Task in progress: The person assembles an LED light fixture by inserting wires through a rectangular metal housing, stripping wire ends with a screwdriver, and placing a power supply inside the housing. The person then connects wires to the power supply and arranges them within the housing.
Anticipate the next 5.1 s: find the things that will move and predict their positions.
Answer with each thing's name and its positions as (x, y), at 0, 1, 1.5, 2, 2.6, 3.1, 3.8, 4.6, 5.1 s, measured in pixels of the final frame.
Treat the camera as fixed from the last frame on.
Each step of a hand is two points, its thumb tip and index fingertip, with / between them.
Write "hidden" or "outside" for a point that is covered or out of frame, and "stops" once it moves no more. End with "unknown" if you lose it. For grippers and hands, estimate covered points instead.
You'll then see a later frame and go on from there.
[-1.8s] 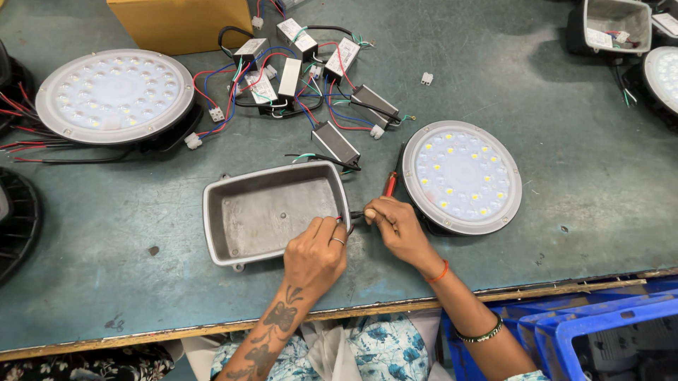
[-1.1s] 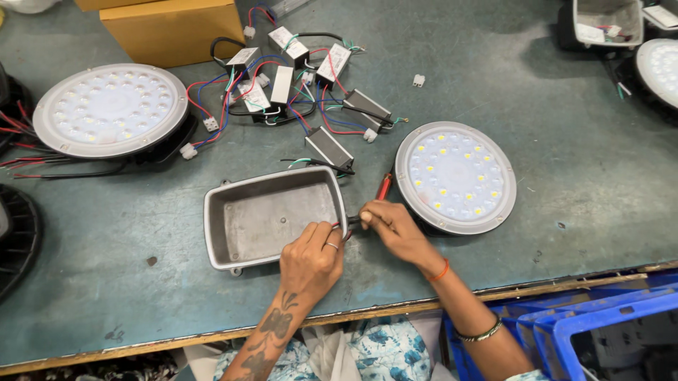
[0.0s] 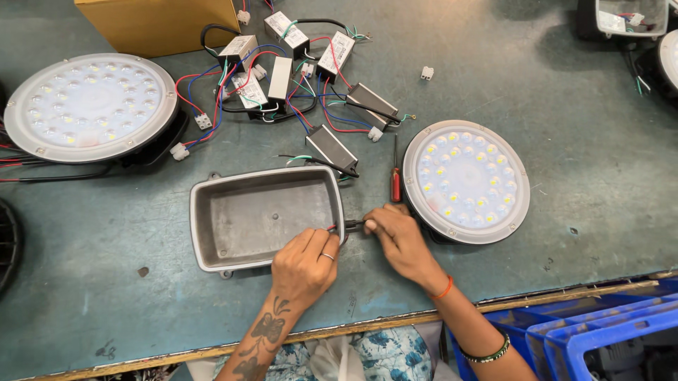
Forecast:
grey rectangular metal housing: (266, 218) (276, 219) (282, 203) (282, 197) (281, 191) (283, 193) stops
left hand: (331, 247)/(333, 239) (341, 245)/(345, 239) (349, 239)/(344, 228) (297, 244)/(267, 206) (294, 237)/(262, 202) (284, 242)/(258, 214) (283, 243)/(255, 215) (286, 242)/(262, 221) (289, 248)/(264, 226)
right hand: (369, 223)/(369, 228) (368, 224)/(371, 230) (374, 215)/(372, 208) (296, 355)/(284, 354) (298, 308)/(262, 289) (299, 303)/(278, 280) (297, 300)/(280, 281) (292, 320)/(284, 306) (322, 317)/(304, 311)

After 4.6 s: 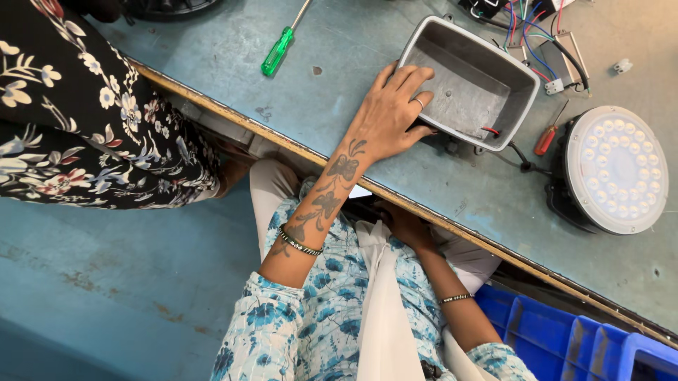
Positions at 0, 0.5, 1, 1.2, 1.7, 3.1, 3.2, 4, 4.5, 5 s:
grey rectangular metal housing: (468, 84) (465, 84) (462, 86) (462, 86) (462, 88) (467, 99) (467, 99) (465, 98) (462, 98) (460, 100)
black cable with red wire ends: (520, 155) (520, 155) (520, 155) (515, 152) (517, 160) (514, 159) (514, 159) (510, 158) (514, 158) (490, 148)
left hand: (429, 131)/(428, 98) (431, 137)/(427, 103) (428, 139)/(422, 109) (428, 138)/(422, 109) (427, 138)/(420, 111) (429, 146)/(420, 128) (430, 146)/(421, 127) (430, 148)/(418, 134) stops
right hand: (368, 206)/(365, 192) (383, 222)/(368, 210) (537, 175)/(554, 147) (519, 168)/(524, 145) (530, 179)/(532, 169) (524, 147)/(519, 152) (526, 147)/(524, 147) (521, 151)/(508, 161) (504, 162)/(515, 154) (508, 155)/(501, 157)

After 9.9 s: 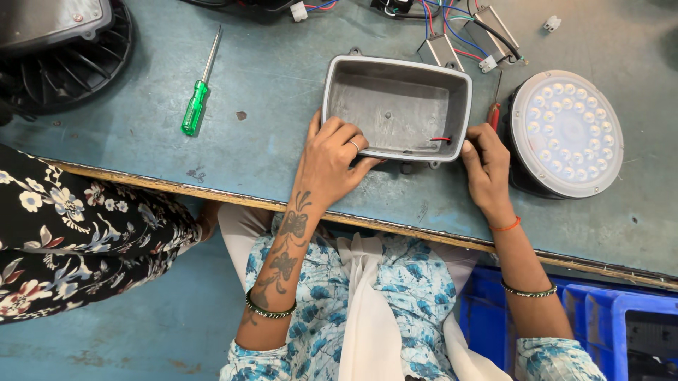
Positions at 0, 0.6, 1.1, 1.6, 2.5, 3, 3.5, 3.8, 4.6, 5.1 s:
black cable with red wire ends: (442, 140) (440, 142) (443, 140) (440, 141) (442, 138) (441, 138) (440, 138) (441, 138) (475, 152) (475, 152)
right hand: (462, 140)/(460, 140) (464, 137)/(457, 154) (462, 140)/(458, 148) (462, 134)/(451, 155) (462, 138)/(458, 142) (460, 138)/(458, 142) (460, 137)/(460, 140) (460, 138)/(461, 141) (500, 162)/(491, 162) (349, 204)/(346, 187)

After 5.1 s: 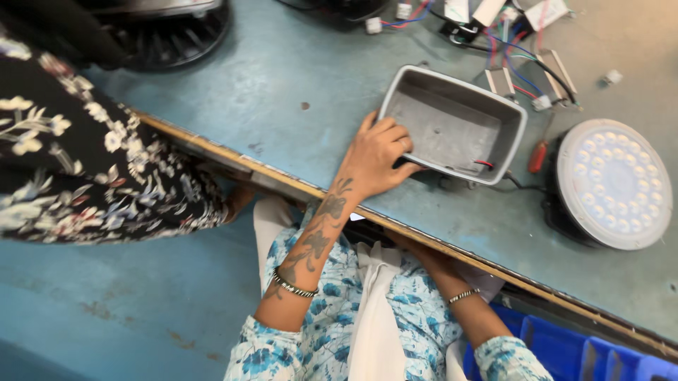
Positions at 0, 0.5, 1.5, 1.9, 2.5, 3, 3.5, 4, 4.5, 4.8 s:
grey rectangular metal housing: (451, 125) (460, 117) (459, 113) (452, 124) (429, 132) (422, 136) (430, 135) (429, 135) (452, 134) (452, 134)
silver power supply with wires: (500, 84) (500, 84) (500, 84) (500, 84) (500, 84) (500, 84) (489, 89) (597, 62) (486, 101) (416, 74)
left hand: (417, 168)/(406, 152) (429, 162)/(413, 146) (432, 161)/(415, 141) (416, 169)/(408, 151) (404, 172)/(396, 158) (401, 174)/(396, 161) (415, 174)/(401, 159) (413, 165)/(404, 151) (496, 129)/(493, 64) (431, 53)/(392, 18)
right hand: (376, 212)/(376, 196) (355, 191)/(356, 177) (357, 193)/(355, 180) (375, 274)/(366, 258) (544, 182)/(550, 169) (529, 169)/(543, 157) (471, 98)/(497, 85) (612, 76)/(581, 52) (477, 122)/(503, 67) (478, 120)/(472, 86)

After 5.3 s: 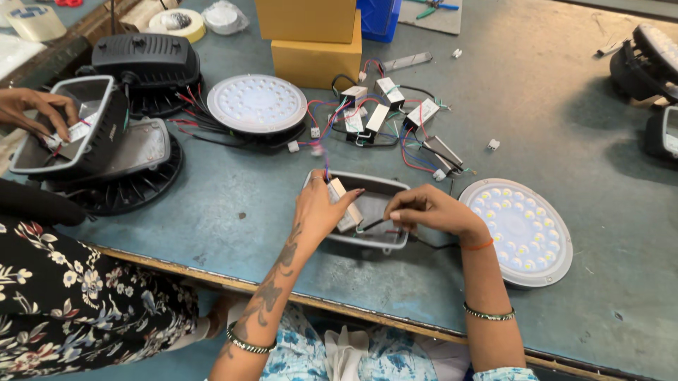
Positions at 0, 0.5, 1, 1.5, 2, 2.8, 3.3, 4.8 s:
grey rectangular metal housing: (358, 210) (358, 210) (349, 208) (346, 211) (349, 213) (348, 211) (350, 210) (343, 219)
silver power supply with wires: (343, 204) (331, 213) (323, 212) (320, 212) (321, 219) (322, 218) (322, 217) (320, 233)
left hand: (360, 193)/(327, 177) (341, 214)/(327, 194) (343, 236)/(329, 207) (346, 244)/(331, 221) (347, 244)/(330, 227) (350, 254)/(336, 242) (352, 253)/(341, 234) (356, 262)/(343, 259)
right hand: (392, 217)/(386, 221) (381, 238)/(369, 232) (364, 251)/(362, 245) (364, 258)/(359, 250) (375, 267)/(369, 260) (377, 242)/(369, 238) (379, 239)/(368, 234) (398, 263)/(401, 263)

